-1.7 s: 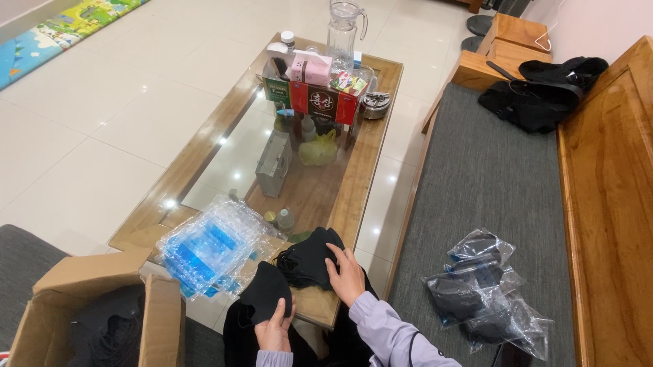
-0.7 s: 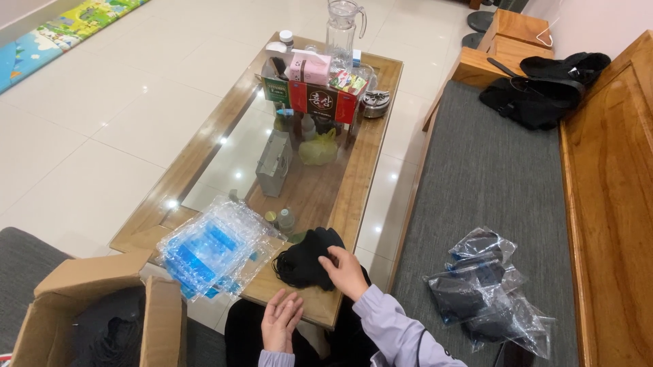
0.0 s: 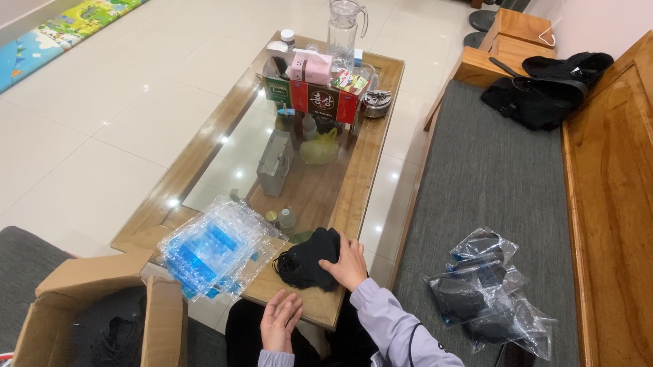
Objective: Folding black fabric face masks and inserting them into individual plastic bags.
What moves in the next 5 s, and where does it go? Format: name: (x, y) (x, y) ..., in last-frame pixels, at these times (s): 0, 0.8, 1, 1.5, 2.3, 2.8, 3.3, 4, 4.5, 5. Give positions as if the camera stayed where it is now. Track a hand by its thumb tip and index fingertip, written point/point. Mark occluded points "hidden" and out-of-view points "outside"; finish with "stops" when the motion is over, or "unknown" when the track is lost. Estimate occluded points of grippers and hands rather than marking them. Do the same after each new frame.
stack of black face masks: (309, 261) (309, 269) (311, 276) stops
left hand: (287, 305)/(283, 292) (299, 288)/(273, 257) (300, 288)/(300, 255) (305, 298)/(303, 264) (300, 291)/(307, 265) (304, 299)/(307, 265) stops
right hand: (322, 262)/(341, 231) (320, 281)/(324, 251) (317, 289)/(317, 267) (320, 291)/(315, 265) (321, 288)/(317, 267) (329, 284)/(321, 249) (326, 287)/(319, 258) (319, 288)/(313, 262) stops

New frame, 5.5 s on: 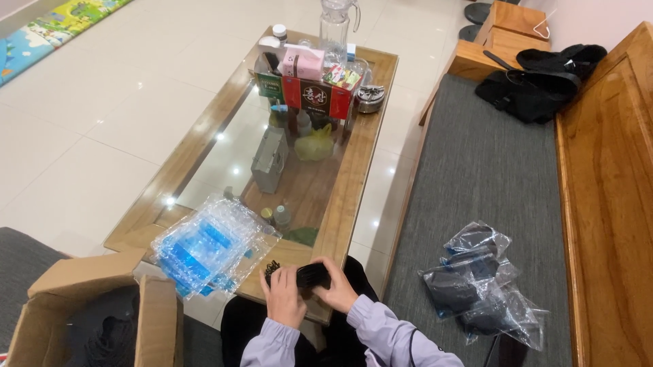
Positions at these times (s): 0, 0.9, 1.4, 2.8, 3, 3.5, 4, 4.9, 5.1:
stack of black face masks: (308, 275) (294, 270) (306, 262) (335, 247) (320, 262) (317, 271) (316, 264) (304, 260) (304, 257)
clear plastic bag with blue print: hidden hidden hidden (279, 266) (274, 262) (269, 258) (289, 254) (297, 258) (301, 259)
left hand: (292, 297)/(299, 268) (259, 270)/(285, 259) (255, 276)/(246, 259) (284, 287)/(278, 273) (300, 273)/(290, 269) (291, 270)/(287, 269) (307, 273)/(307, 270) (309, 278)/(309, 267) (312, 286)/(312, 268)
right hand: (317, 288)/(312, 265) (302, 277)/(302, 262) (307, 263)/(314, 258) (335, 246)/(341, 238) (318, 263)/(325, 252) (319, 268)/(324, 263) (315, 258)/(319, 256) (318, 255)/(307, 249) (314, 269)/(310, 251)

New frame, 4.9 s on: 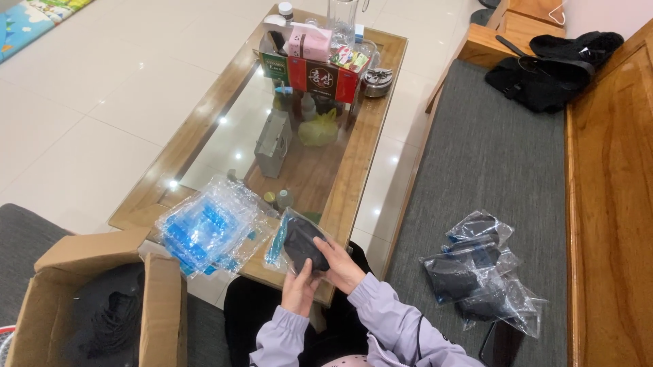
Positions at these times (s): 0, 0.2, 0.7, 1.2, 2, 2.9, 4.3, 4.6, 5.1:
stack of black face masks: (304, 246) (304, 243) (292, 278) (301, 262) (311, 257) (431, 291) (447, 301) stops
clear plastic bag with blue print: (297, 244) (301, 244) (293, 277) (302, 264) (306, 259) (431, 291) (447, 303) stops
stack of black face masks: hidden hidden hidden hidden hidden hidden (90, 331) (90, 331) (97, 318)
left hand: (308, 264)/(308, 252) (312, 271)/(312, 254) (278, 274)/(284, 260) (279, 279)/(274, 251) (295, 267)/(290, 253) (284, 268)/(279, 252) (92, 363)/(44, 366) (57, 356)/(33, 366) (72, 306)/(45, 323)
right hand: (318, 241)/(307, 235) (314, 255)/(310, 236) (308, 260)/(309, 237) (312, 267)/(307, 245) (316, 269)/(312, 247) (437, 288)/(447, 285) (295, 265)/(289, 257) (288, 269)/(281, 266) (289, 272)/(282, 271)

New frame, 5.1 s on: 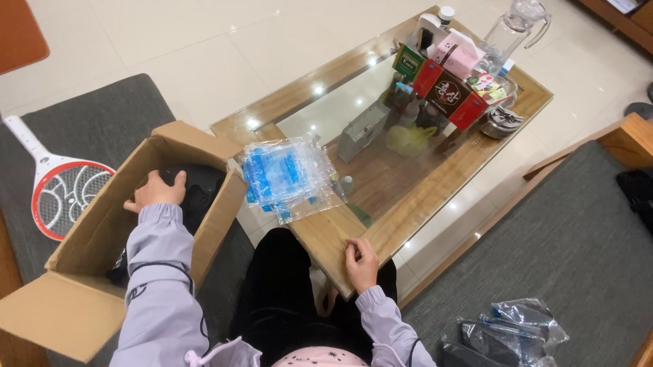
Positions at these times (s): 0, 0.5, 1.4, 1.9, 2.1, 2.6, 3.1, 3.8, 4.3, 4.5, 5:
stack of black face masks: (192, 192) (194, 183) (360, 239) (356, 240) (359, 242) (356, 240) (344, 228) (337, 227) (337, 228) (338, 229) (317, 228)
left hand: (182, 172)/(157, 173) (192, 171)/(155, 158) (356, 248)/(374, 215) (347, 248)/(358, 226) (343, 251)/(365, 227) (342, 249)/(360, 226) (353, 247)/(355, 232) (345, 239)/(348, 236) (344, 240)/(347, 233) (346, 245)/(346, 233) (335, 235)/(325, 225)
right hand: (350, 246)/(346, 242) (351, 248)/(346, 243) (363, 255)/(369, 234) (359, 252)/(363, 237) (360, 256)/(365, 233) (360, 254)/(362, 237) (364, 245)/(366, 227) (357, 245)/(369, 226) (359, 244)/(366, 237) (365, 243)/(370, 238) (396, 228)/(398, 228)

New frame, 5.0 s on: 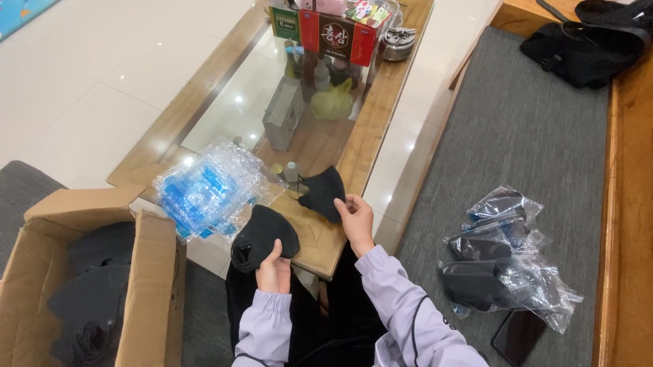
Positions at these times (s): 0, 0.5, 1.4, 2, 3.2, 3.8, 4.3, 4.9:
stack of black face masks: (262, 239) (273, 230) (274, 230) (274, 229) (270, 235) (273, 234) stops
black face mask: hidden hidden hidden hidden (284, 216) (328, 197) (328, 196) (334, 192)
left hand: (281, 237)/(271, 232) (292, 232)/(278, 226) (288, 239)/(282, 228) (288, 237)/(284, 227) stops
right hand: (336, 200)/(338, 198) (335, 208)/(340, 193) (336, 209)/(341, 196) (316, 223)/(311, 213) (302, 233)/(301, 226) (345, 208)/(346, 203) stops

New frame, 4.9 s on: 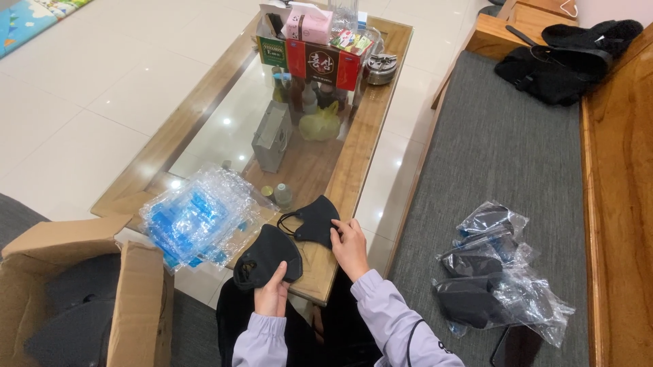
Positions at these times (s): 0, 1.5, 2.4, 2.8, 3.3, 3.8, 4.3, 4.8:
black face mask: hidden (276, 245) (312, 225) stops
right hand: (333, 231)/(332, 223) (293, 260)/(294, 251) (329, 235)/(333, 230) (329, 236)/(334, 224) (328, 236)/(329, 227) stops

